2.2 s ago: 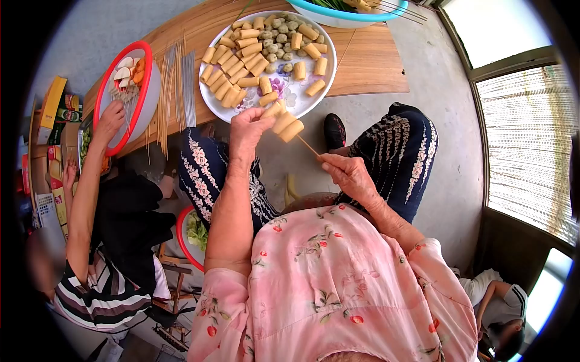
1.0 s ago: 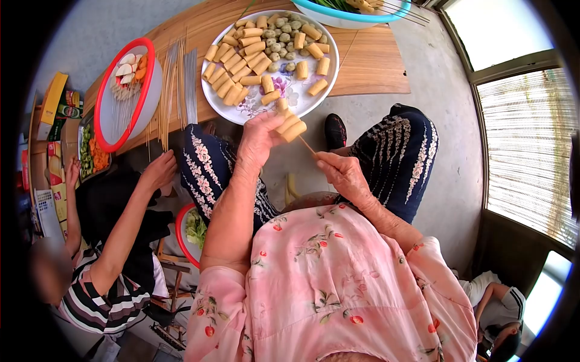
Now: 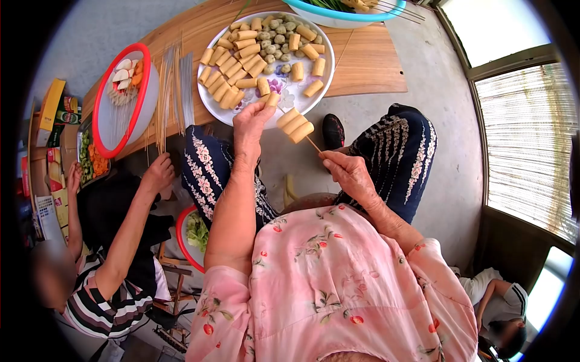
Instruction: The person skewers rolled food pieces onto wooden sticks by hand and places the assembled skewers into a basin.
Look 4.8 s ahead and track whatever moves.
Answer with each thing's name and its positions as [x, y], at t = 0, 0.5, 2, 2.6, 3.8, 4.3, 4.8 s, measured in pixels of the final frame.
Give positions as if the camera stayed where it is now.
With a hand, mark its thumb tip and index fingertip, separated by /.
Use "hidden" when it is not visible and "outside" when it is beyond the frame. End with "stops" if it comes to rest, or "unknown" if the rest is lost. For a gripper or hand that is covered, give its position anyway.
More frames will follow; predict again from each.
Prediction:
wooden skewer with food rolls: [304, 135] [302, 138] [295, 139] [276, 122] outside outside outside
tan food roll: [287, 119] [284, 122] [278, 122] [251, 104] outside hidden hidden
tan food roll: [272, 100] [267, 103] [270, 115] [242, 98] outside hidden hidden
left hand: [273, 107]/[270, 104] [264, 109]/[261, 107] [269, 108]/[274, 104] [236, 88]/[242, 85] [247, 37]/[252, 41] [221, 36]/[227, 38] [166, 80]/[170, 83]
right hand: [327, 162]/[323, 155] [325, 165]/[321, 157] [317, 166]/[314, 159] [325, 167]/[323, 156] outside outside/[396, 1] [302, 7]/[302, 4]

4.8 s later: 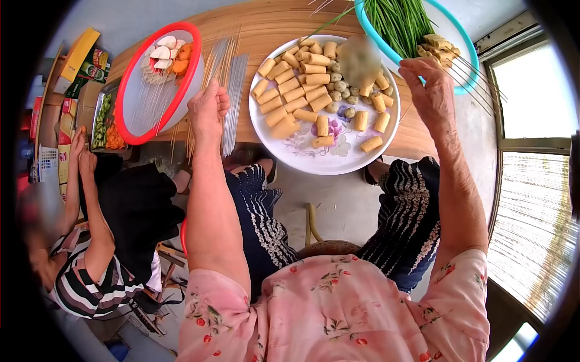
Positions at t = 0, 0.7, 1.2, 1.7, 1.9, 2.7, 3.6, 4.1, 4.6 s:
wooden skewer: hidden hidden [227, 79] [376, 79] [367, 97] [327, 104] [330, 106] [343, 110] [342, 107]
tan food roll: hidden hidden hidden [277, 117] [278, 115] [288, 65] [298, 69] [324, 79] [323, 80]
left hand: [218, 84]/[221, 89] [218, 111]/[216, 115] [239, 95]/[240, 93] [273, 112]/[266, 111] [276, 123]/[272, 113] [276, 62]/[281, 64] [289, 65]/[293, 66] [301, 80]/[300, 86] [284, 111]/[278, 107]
right hand: [405, 70]/[405, 65] [351, 106]/[350, 100] [342, 92]/[341, 85] [387, 62]/[373, 66] [373, 77]/[362, 78] [326, 110]/[324, 104] [328, 107]/[326, 106] [332, 95]/[333, 105] [333, 96]/[329, 94]

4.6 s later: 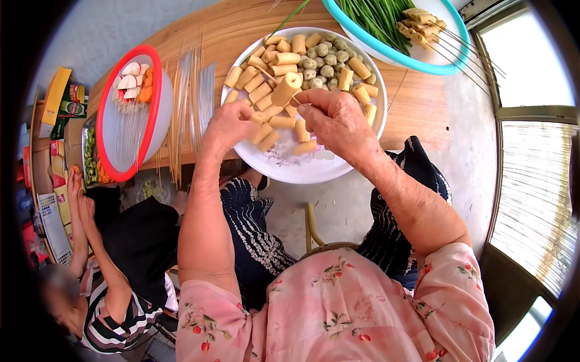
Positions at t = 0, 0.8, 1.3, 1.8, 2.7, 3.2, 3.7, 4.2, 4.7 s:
wooden skewer: [314, 116] [308, 113] [315, 104] [326, 99] [322, 104] [321, 105] [319, 107] [319, 104] [316, 104]
tan food roll: [286, 90] [280, 98] [289, 89] [300, 82] [299, 93] [298, 94] [295, 98] [294, 94] [289, 94]
tan food roll: [256, 120] [242, 84] [273, 82] [285, 74] [282, 88] [281, 89] [277, 92] [276, 88] [272, 88]
tan food roll: hidden hidden [269, 112] [263, 101] [250, 81] [250, 79] [259, 86] stops
left hand: [256, 125]/[250, 120] [233, 82]/[240, 81] [257, 78]/[263, 84] [276, 125]/[278, 111] [244, 79]/[250, 79] [242, 79]/[249, 78] [251, 83]/[257, 80] stops
right hand: [301, 106]/[298, 103] [303, 109]/[299, 104] [305, 102]/[307, 100] [318, 93]/[319, 91] [319, 102]/[318, 100] [318, 103]/[317, 101] [314, 105]/[313, 104] [317, 105]/[317, 105] [314, 105]/[313, 102]

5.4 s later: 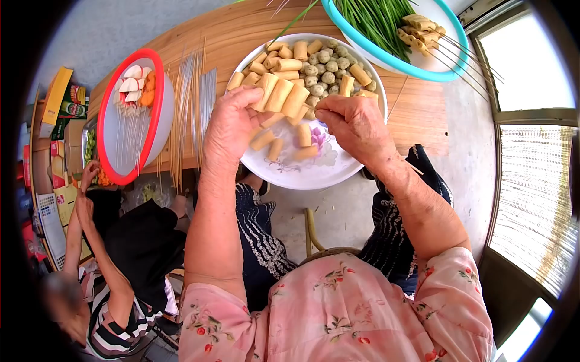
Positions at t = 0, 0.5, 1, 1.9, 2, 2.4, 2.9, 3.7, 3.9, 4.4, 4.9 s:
wooden skewer: [319, 111] [316, 109] [315, 110] [340, 94] [342, 94] [334, 109] [330, 112] [321, 109] [320, 110] [310, 91] [414, 46]
tan food roll: [295, 100] [292, 98] [293, 99] [322, 83] [324, 85] [317, 102] [312, 104] [300, 101] [296, 101] [280, 85] [401, 33]
tan food roll: [278, 95] [276, 94] [277, 94] [307, 75] [307, 78] [302, 98] [297, 99] [284, 96] [281, 97] [265, 83] [394, 26]
tan food roll: [264, 91] [262, 90] [257, 86] [291, 69] [293, 71] [287, 93] [282, 95] [269, 94] [267, 94] [250, 82] [388, 20]
tan food roll: [304, 135] [304, 135] [304, 135] [298, 119] [294, 104] [256, 82] [263, 86] [256, 88] [253, 88] [238, 79] [383, 14]
left hand: [256, 91]/[264, 84] [255, 91]/[263, 83] [255, 94]/[267, 91] [300, 125]/[292, 125] [292, 113]/[288, 111] [250, 84]/[252, 84] [258, 87]/[259, 83] [255, 87]/[261, 79] [255, 87]/[261, 79] [234, 80]/[242, 75] [262, 74]/[267, 73]
right hand: [321, 115]/[322, 115] [320, 112]/[322, 114] [317, 113]/[321, 117] [343, 97]/[343, 96] [345, 98]/[343, 97] [335, 112]/[333, 110] [330, 114]/[328, 113] [328, 114]/[327, 112] [331, 113]/[329, 112] [365, 111]/[364, 106] [453, 87]/[453, 82]

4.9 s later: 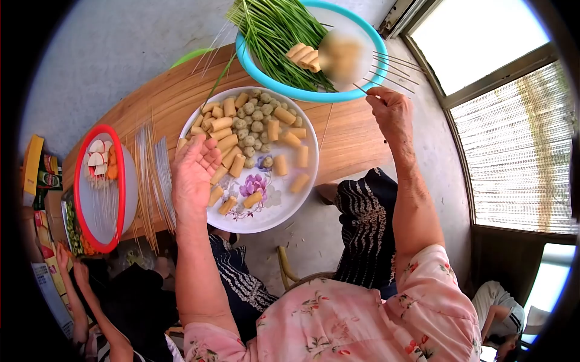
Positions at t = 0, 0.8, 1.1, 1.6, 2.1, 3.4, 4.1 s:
wooden skewer: hidden hidden hidden hidden [149, 196] [252, 145] [230, 167]
tan food roll: [307, 59] [314, 70] stops
tan food roll: [301, 54] [307, 67] stops
tan food roll: [295, 51] [301, 65] stops
tan food roll: hidden hidden hidden [187, 167] [187, 167] [187, 167] [173, 154]
left hand: [196, 140]/[202, 138] [188, 144]/[193, 141] [167, 151]/[172, 149] [151, 202]/[153, 202] [162, 201]/[160, 204] [177, 180]/[176, 182] [165, 160]/[170, 157]
right hand: [369, 98]/[369, 93] [368, 90]/[371, 84] [330, 108]/[332, 101] [274, 147]/[273, 140] [259, 156]/[259, 150] [250, 135]/[244, 139] [239, 173]/[232, 164]

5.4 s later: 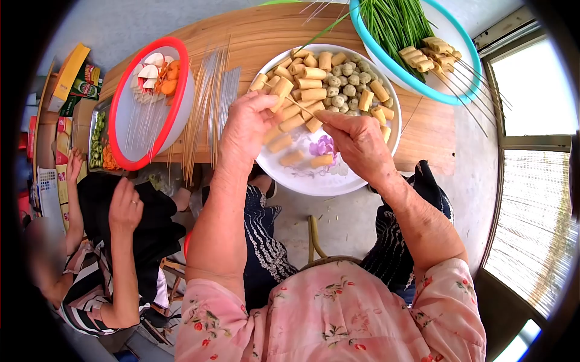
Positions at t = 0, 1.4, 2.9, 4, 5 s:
tan food roll: [280, 93] [293, 106] [296, 95] [292, 106] [299, 110]
tan food roll: hidden [257, 91] [283, 90] [279, 101] [288, 106]
tan food roll: hidden [269, 127] [271, 125] [260, 92] [278, 102]
left hand: [272, 96]/[275, 91] [248, 91]/[252, 91] [268, 126]/[263, 126] [253, 92]/[257, 92] [274, 101]/[279, 96]
right hand: [330, 128]/[320, 117] [338, 129]/[330, 121] [337, 123]/[329, 113] [335, 129]/[326, 121] [332, 130]/[330, 126]

